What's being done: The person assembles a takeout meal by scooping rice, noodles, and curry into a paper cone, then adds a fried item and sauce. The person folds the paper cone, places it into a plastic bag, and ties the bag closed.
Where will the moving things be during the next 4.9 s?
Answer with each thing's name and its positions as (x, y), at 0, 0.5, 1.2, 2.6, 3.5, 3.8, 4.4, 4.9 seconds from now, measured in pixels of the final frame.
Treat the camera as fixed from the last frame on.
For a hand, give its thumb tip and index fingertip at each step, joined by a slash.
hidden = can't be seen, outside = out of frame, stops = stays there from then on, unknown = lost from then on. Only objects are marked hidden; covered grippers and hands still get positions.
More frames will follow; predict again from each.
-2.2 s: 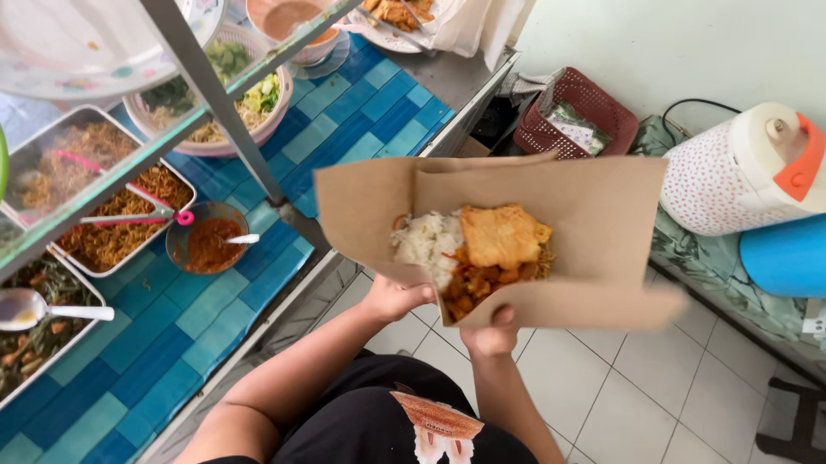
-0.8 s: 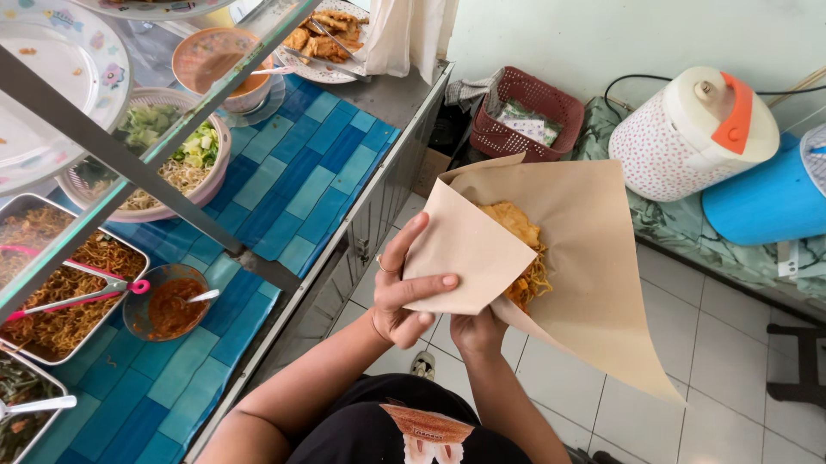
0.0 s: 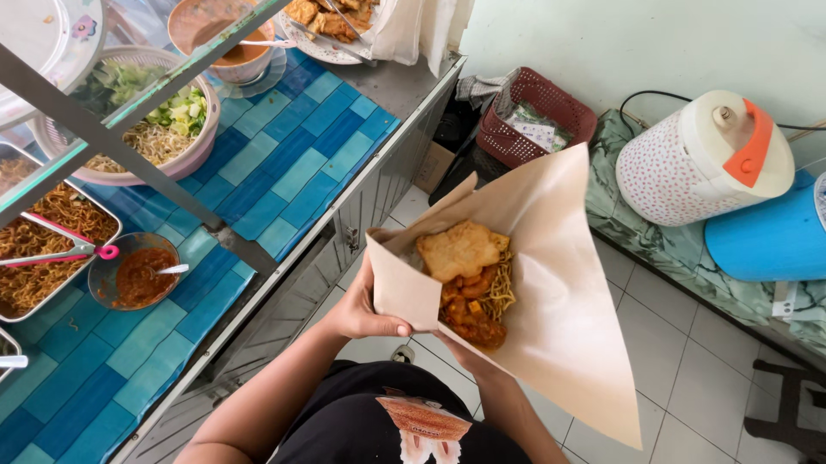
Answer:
brown paper food wrap: (497, 284) (476, 316) (464, 341) (441, 367) (441, 284) (430, 222) (369, 121) (352, 118)
left hand: (405, 331)/(397, 235) (393, 370)/(415, 277) (388, 384)/(423, 291) (387, 382)/(421, 316) (376, 279)/(391, 246) (375, 243)/(378, 219) (350, 141)/(335, 99) (348, 135)/(324, 105)
right hand: (430, 328)/(449, 282) (449, 329)/(459, 282) (466, 342)/(454, 300) (462, 316)/(446, 303) (546, 303)/(512, 215) (446, 281)/(439, 222) (368, 150)/(370, 135) (361, 136)/(368, 123)

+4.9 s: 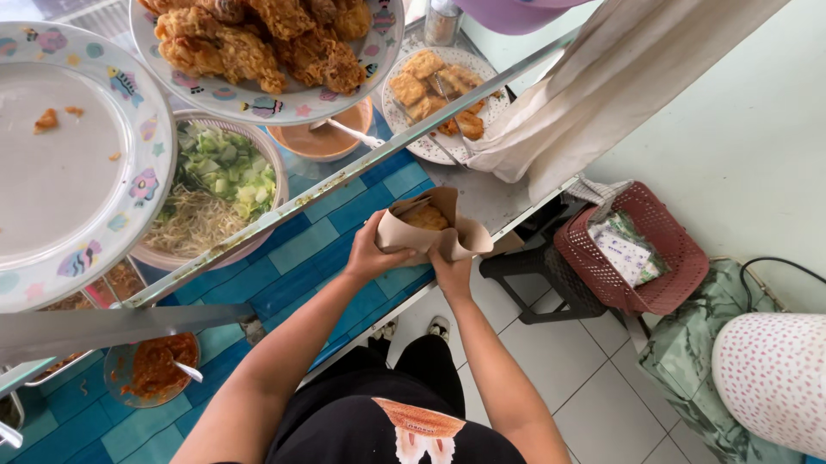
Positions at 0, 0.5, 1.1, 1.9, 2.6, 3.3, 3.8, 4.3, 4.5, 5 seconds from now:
brown paper food wrap: (426, 227) (426, 234) (419, 227) (420, 224) (419, 232) (416, 238) stops
left hand: (414, 253)/(399, 211) (418, 252)/(400, 212) (420, 248)/(397, 217) (427, 259)/(402, 213) (419, 246)/(388, 228) (416, 247)/(403, 228) (394, 233)/(396, 228) (409, 237)/(391, 237) stops
right hand: (430, 245)/(441, 230) (446, 256)/(436, 276) (425, 256)/(435, 232) (404, 263)/(427, 234) (433, 229)/(426, 192) (426, 247)/(414, 220) (413, 237)/(420, 216) (437, 217)/(432, 209) (475, 188)/(480, 184) (424, 234)/(419, 212)

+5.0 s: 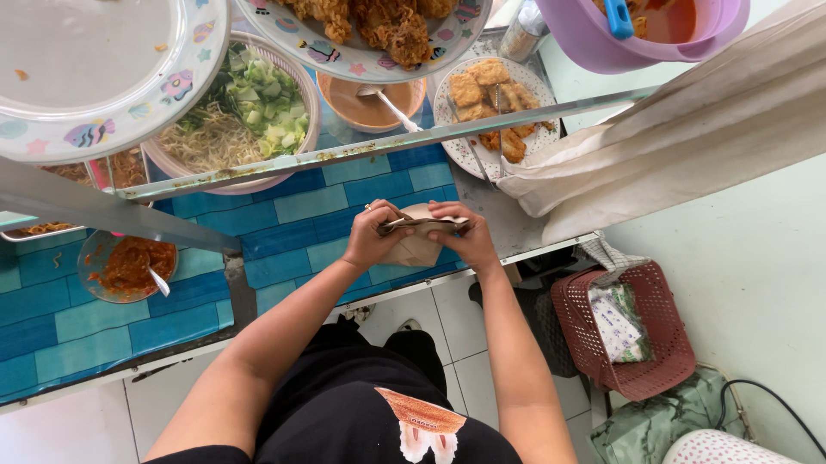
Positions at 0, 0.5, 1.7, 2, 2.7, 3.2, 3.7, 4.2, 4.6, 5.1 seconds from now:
brown paper food wrap: (417, 236) (414, 237) (427, 238) (435, 245) (417, 306) (389, 334) (328, 341) (356, 278) (369, 266) (364, 269)
green stapler: hidden hidden hidden hidden hidden hidden hidden (363, 174) (405, 264) (390, 257)
cream curtain: (678, 135) (678, 135) outside outside (633, 149) (665, 146) stops
left hand: (414, 232)/(397, 227) (412, 234)/(407, 215) (420, 236)/(428, 223) (426, 245)/(432, 231) (408, 307)/(409, 296) (377, 330)/(379, 317) (316, 332)/(319, 318) (344, 276)/(343, 262) (367, 258)/(371, 246) (368, 259)/(361, 253)
right hand: (431, 235)/(434, 212) (424, 234)/(429, 224) (700, 188)/(795, 177) (688, 197)/(765, 183) (544, 178)/(553, 157) (494, 251)/(493, 252) unknown

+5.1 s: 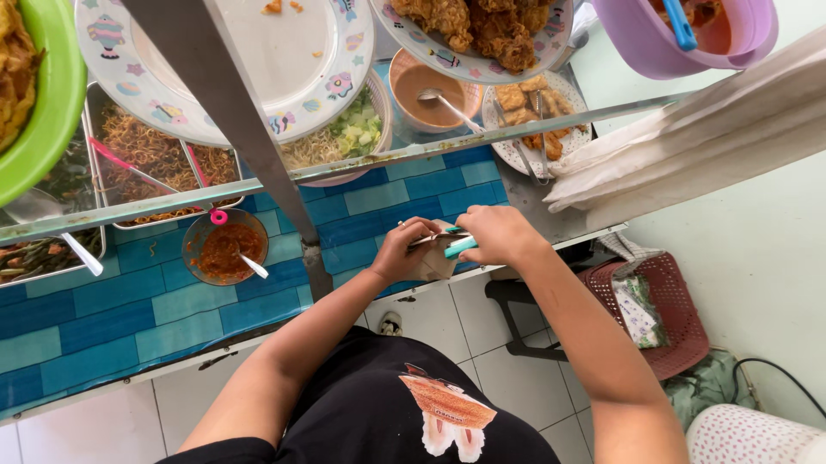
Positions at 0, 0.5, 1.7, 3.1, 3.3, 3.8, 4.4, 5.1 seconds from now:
brown paper food wrap: (431, 254) (431, 258) (437, 252) hidden hidden hidden (387, 245) (387, 245)
green stapler: (461, 241) (445, 245) (479, 197) (475, 213) stops
purple-printed pack of plastic bags: (636, 316) (636, 316) (636, 316) (659, 320) (639, 318) (635, 311) (713, 323) (640, 268)
left hand: (434, 245)/(429, 239) (436, 243)/(425, 240) (435, 253)/(438, 237) (613, 326)/(620, 325) (623, 325)/(629, 323) (633, 305)/(636, 304) (675, 303)/(672, 304) (605, 259)/(611, 261)
right hand: (465, 259)/(464, 231) (453, 258)/(447, 234) (479, 220)/(486, 191) (654, 340)/(647, 343) (638, 333)/(646, 336) (630, 325)/(631, 325) (750, 339)/(767, 333) (663, 301)/(683, 287)

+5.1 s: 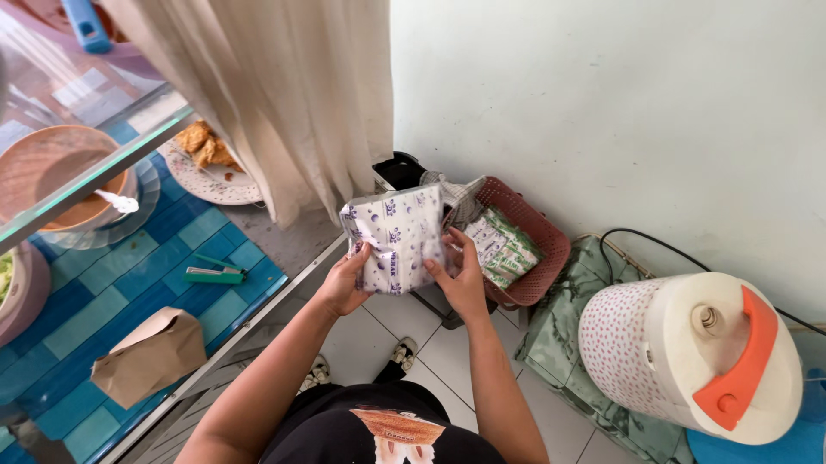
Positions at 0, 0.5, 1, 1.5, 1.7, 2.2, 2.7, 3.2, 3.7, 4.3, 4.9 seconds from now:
purple-printed pack of plastic bags: (395, 238) (405, 244) (408, 251) (399, 271) (399, 272) (398, 253) (436, 266) (417, 281) (442, 296) (473, 290) (498, 251)
thin white plastic bag: hidden hidden hidden hidden hidden hidden hidden hidden (466, 271) (535, 260) (566, 271)
left hand: (366, 245)/(380, 241) (352, 252)/(364, 250) (361, 258)/(359, 262) (412, 282)/(390, 289) (416, 297)/(392, 297) (410, 271)/(394, 285) (443, 304)/(434, 297) (410, 268)/(413, 244) (432, 270)/(434, 260) (466, 261)/(464, 257) (498, 228)/(492, 219)
right hand: (427, 261)/(447, 232) (462, 252)/(460, 246) (466, 259)/(472, 251) (415, 273)/(415, 271) (415, 272)/(423, 265) (415, 275)/(424, 264) (434, 261)/(451, 267) (434, 270)/(434, 266) (491, 262)/(489, 255) (604, 255)/(598, 255) (612, 273)/(611, 274)

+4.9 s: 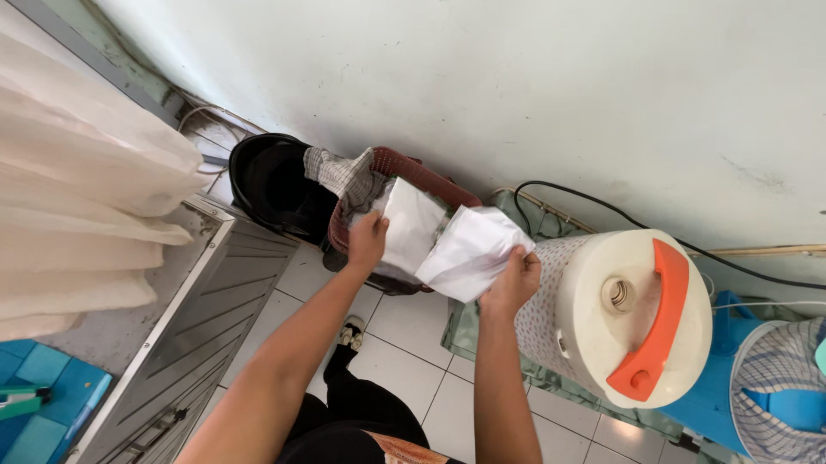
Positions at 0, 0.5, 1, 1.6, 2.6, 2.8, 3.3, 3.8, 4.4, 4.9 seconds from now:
thin white plastic bag: (472, 253) (441, 256) (383, 262) (374, 248) (431, 213) (436, 219) (393, 249) (274, 383) outside outside
left hand: (391, 217)/(382, 205) (422, 245)/(428, 242) (394, 240)/(389, 239) (384, 242)/(378, 246) (373, 220)/(369, 220) (415, 225)/(403, 210) (389, 261)/(371, 237) (249, 431)/(216, 386) outside outside
right hand: (521, 248)/(520, 247) (488, 243)/(480, 235) (398, 255)/(409, 235) (390, 252)/(388, 250) (490, 224)/(499, 222) (477, 228)/(485, 230) (429, 260)/(435, 260) (299, 340)/(302, 343) outside outside

